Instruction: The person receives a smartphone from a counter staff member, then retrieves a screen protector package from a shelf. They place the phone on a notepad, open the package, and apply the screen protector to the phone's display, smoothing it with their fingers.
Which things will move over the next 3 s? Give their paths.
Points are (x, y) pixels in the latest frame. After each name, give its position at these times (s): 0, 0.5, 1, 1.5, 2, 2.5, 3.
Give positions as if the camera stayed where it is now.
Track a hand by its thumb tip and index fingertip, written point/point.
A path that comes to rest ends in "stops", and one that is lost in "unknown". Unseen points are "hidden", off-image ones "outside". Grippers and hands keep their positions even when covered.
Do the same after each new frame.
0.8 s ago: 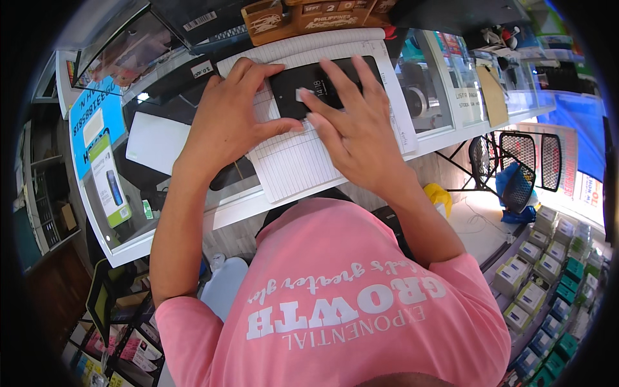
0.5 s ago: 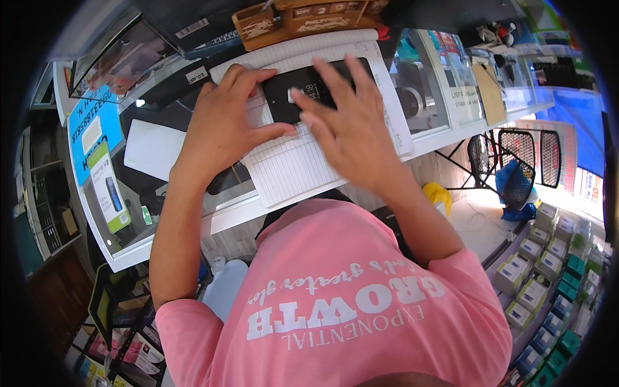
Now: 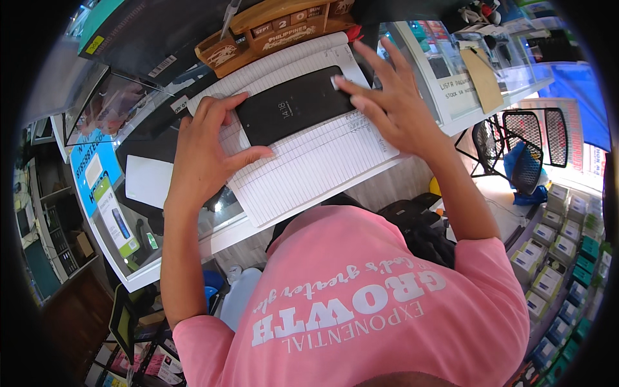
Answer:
small white cleaning wipe: (337, 82) (339, 91) (344, 106) (317, 103) (286, 120) (266, 138) (286, 114)
right hand: (357, 99)/(340, 80) (367, 105)/(343, 94) (363, 123)/(342, 111) (340, 127)/(322, 111) (308, 132)/(285, 119) (299, 148)/(279, 133) (299, 131)/(283, 113)

